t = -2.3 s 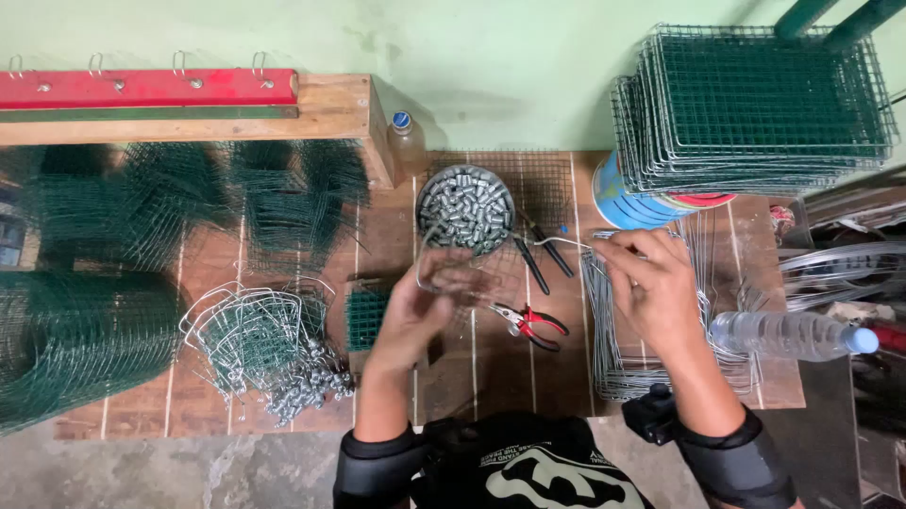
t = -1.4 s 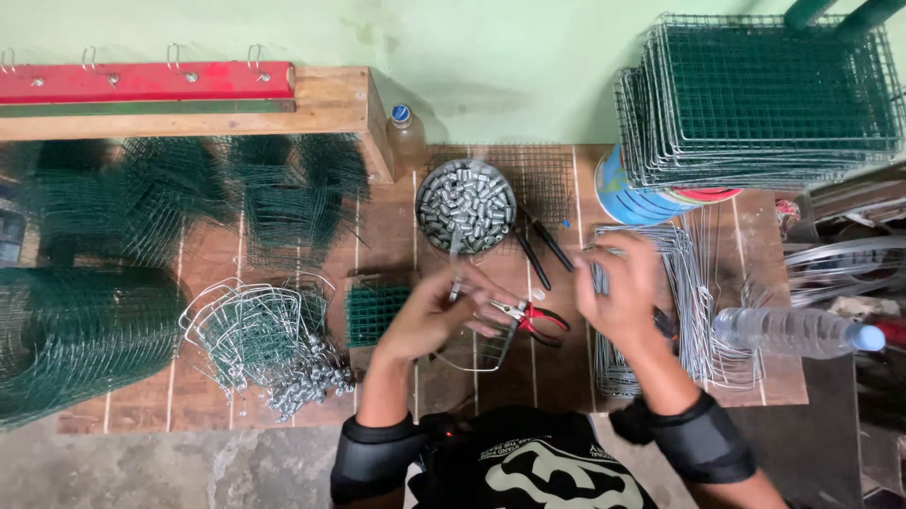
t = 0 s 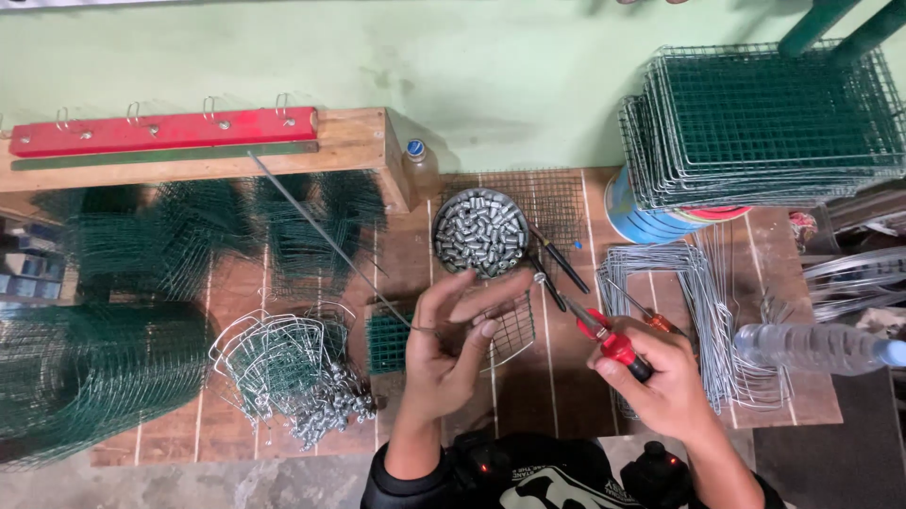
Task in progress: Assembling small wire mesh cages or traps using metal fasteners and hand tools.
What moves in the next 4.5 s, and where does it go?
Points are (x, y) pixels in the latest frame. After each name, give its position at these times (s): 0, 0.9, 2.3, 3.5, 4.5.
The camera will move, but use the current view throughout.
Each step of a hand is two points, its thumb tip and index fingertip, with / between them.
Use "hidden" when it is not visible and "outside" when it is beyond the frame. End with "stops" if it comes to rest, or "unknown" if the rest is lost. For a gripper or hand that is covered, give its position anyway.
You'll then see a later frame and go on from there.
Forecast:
small wire mesh panel with wire frame: (498, 325) (518, 339) (530, 366) (537, 342) (530, 323)
red-handled pliers: (595, 327) (612, 326) (619, 313) (602, 275) (601, 300)
left hand: (490, 322)/(471, 272) (513, 327)/(510, 279) (517, 331)/(535, 287) (523, 298)/(532, 265) (520, 301)/(533, 284)
right hand: (597, 361)/(600, 352) (598, 352)/(627, 339) (591, 323)/(627, 306) (581, 281)/(602, 279) (585, 325)/(607, 314)

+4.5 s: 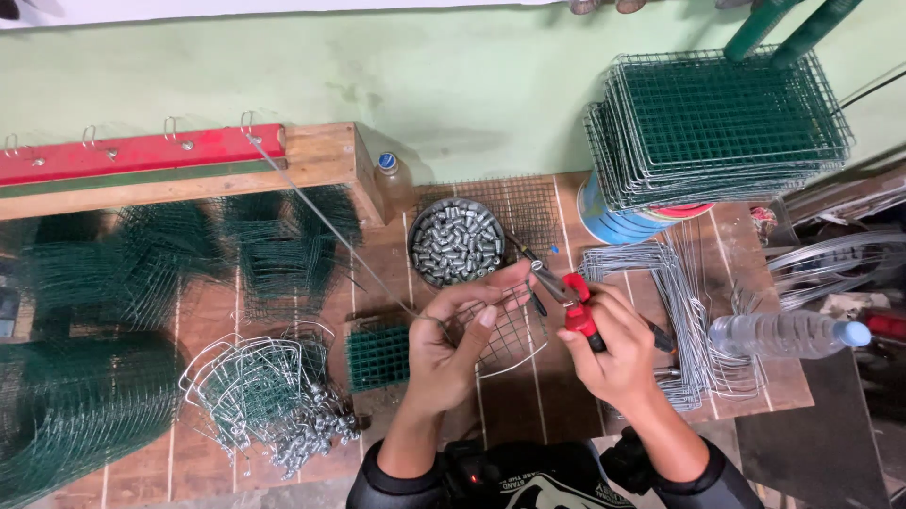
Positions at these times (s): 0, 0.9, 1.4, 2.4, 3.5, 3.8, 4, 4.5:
small wire mesh panel with wire frame: (503, 331) (491, 338) (488, 342) (494, 349) (493, 368) (491, 371) (492, 366) (485, 344)
red-handled pliers: (572, 303) (573, 313) (572, 303) (573, 322) (575, 318) (579, 315) (576, 315) (562, 319)
left hand: (492, 310)/(503, 292) (484, 315)/(499, 292) (482, 308)/(501, 280) (485, 315)/(497, 291) (473, 326)/(485, 286) (472, 324)/(486, 279) (474, 324)/(485, 281) (475, 321)/(477, 289)
right hand: (558, 328)/(579, 316) (565, 331)/(583, 325) (567, 323)/(590, 321) (569, 342)/(581, 333) (558, 332)/(586, 321) (562, 324)/(594, 317) (558, 327)/(590, 317) (554, 342)/(574, 331)

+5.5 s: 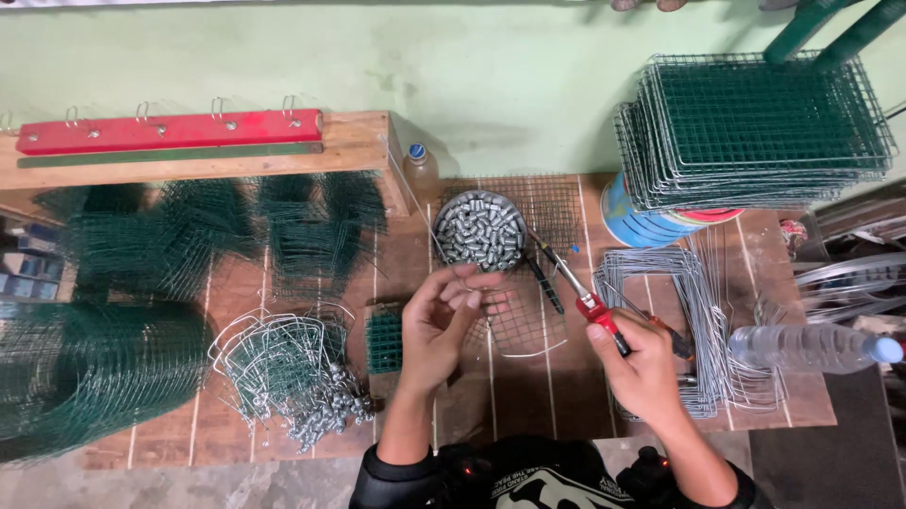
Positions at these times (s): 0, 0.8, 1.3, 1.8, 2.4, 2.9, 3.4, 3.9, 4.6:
small wire mesh panel with wire frame: (517, 314) (496, 313) (515, 332) (535, 325) (567, 349) (570, 348) (567, 349) (556, 349) (545, 349)
red-handled pliers: (590, 307) (549, 335) (554, 344) stops
screwdriver with orange and black handle: (661, 328) (661, 328) (660, 330) (684, 323) (804, 428) (816, 441) (793, 439) (780, 436) (740, 417)
left hand: (474, 297)/(474, 265) (471, 278)/(467, 246) (494, 291)/(495, 259) (527, 301)/(523, 268) (553, 314)/(556, 275) (553, 314)/(553, 276) (552, 313)/(552, 277) (549, 313)/(550, 281) (541, 330)/(548, 306)
right hand: (590, 327)/(593, 323) (552, 358)/(557, 340) (638, 328)/(656, 308) (649, 317)/(654, 298) (653, 347)/(651, 314) (648, 352)/(652, 319) (642, 353)/(649, 319) (646, 356)/(646, 324) (650, 356)/(628, 339)

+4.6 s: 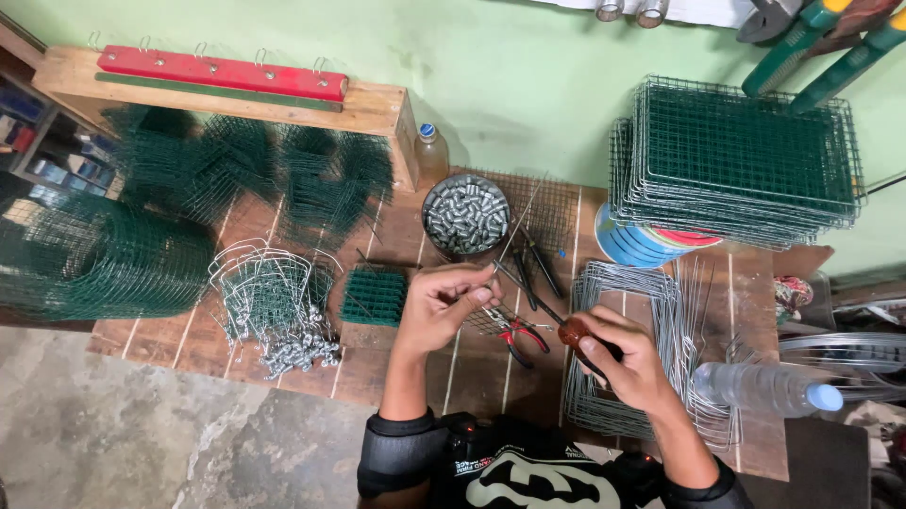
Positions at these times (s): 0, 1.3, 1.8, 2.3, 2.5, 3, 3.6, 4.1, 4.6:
screwdriver with orange and black handle: (569, 329) (569, 341) (565, 335) (564, 332) (569, 330) (566, 330) (575, 336) (582, 342) (588, 339)
left hand: (485, 294)/(493, 273) (492, 298)/(495, 255) (492, 289)/(497, 252) (488, 278)/(497, 254) (492, 276)/(501, 254) (492, 281)/(501, 261) (491, 288)/(485, 283) (496, 292)/(488, 286) (497, 297)/(489, 297)
right hand: (581, 340)/(567, 323) (582, 353)/(562, 329) (577, 344)/(559, 327) (572, 343)/(565, 316) (575, 344)/(576, 312) (576, 346)/(573, 315) (587, 353)/(577, 321) (592, 360)/(580, 324) (601, 353)/(588, 321)

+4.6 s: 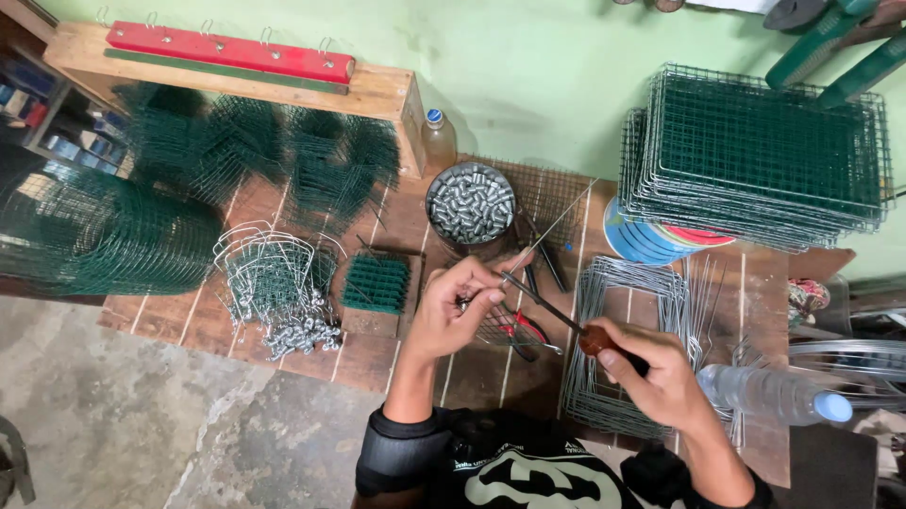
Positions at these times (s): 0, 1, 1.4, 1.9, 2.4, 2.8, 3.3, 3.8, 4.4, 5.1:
small wire mesh panel with wire frame: (495, 317) (499, 312) (492, 302) (484, 296) (481, 293) (479, 291) (479, 288) (487, 285) (479, 289) (478, 290)
left hand: (499, 291)/(492, 291) (499, 297)/(502, 291) (497, 285)/(496, 282) (501, 297)/(497, 291) (496, 298)/(499, 291) (496, 292)/(495, 286) (492, 275)/(499, 276) (491, 271)/(505, 289) (495, 268)/(497, 287) (497, 264)/(498, 256)
right hand: (604, 353)/(593, 319) (597, 349)/(578, 328) (590, 351)/(575, 323) (605, 353)/(591, 319) (607, 358)/(597, 320) (598, 359)/(598, 319) (590, 369)/(588, 325) (594, 370)/(591, 327) (587, 377)/(588, 333) (585, 371)/(592, 329)

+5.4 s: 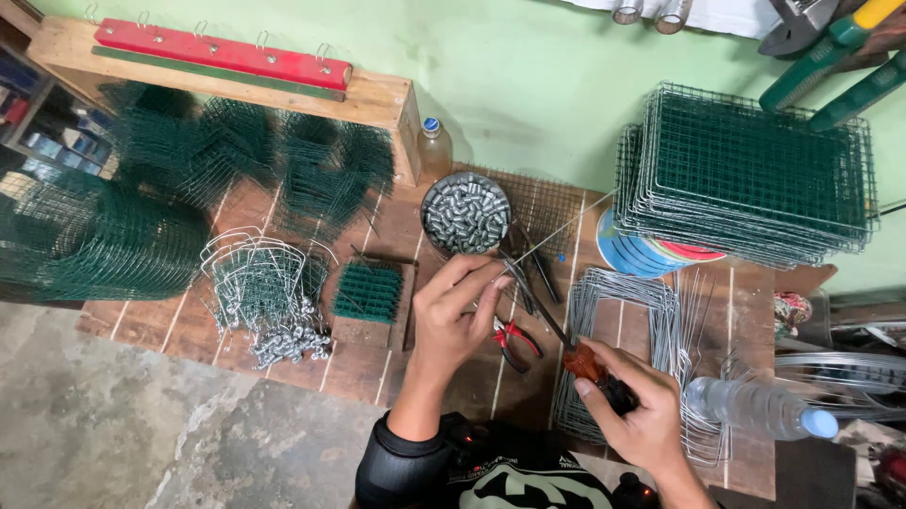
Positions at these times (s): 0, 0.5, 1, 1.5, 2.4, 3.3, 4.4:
small wire mesh panel with wire frame: (478, 303) (474, 298) (472, 296) (475, 296) (483, 307) (492, 328) (483, 326)
screwdriver with orange and black handle: (578, 361) (577, 363) (573, 362) (572, 364) (567, 361) (583, 340) (583, 341)
left hand: (502, 278)/(500, 264) (496, 269)/(490, 262) (489, 271)/(485, 264) (490, 265)/(487, 260) (482, 268)/(482, 261) (505, 281)/(498, 283) (499, 271)/(500, 261)
right hand: (583, 382)/(588, 339) (580, 384)/(586, 340) (582, 389)/(581, 342) (579, 390)/(574, 346) (568, 386)/(572, 345) (623, 389)/(596, 322) (586, 375)/(596, 322)

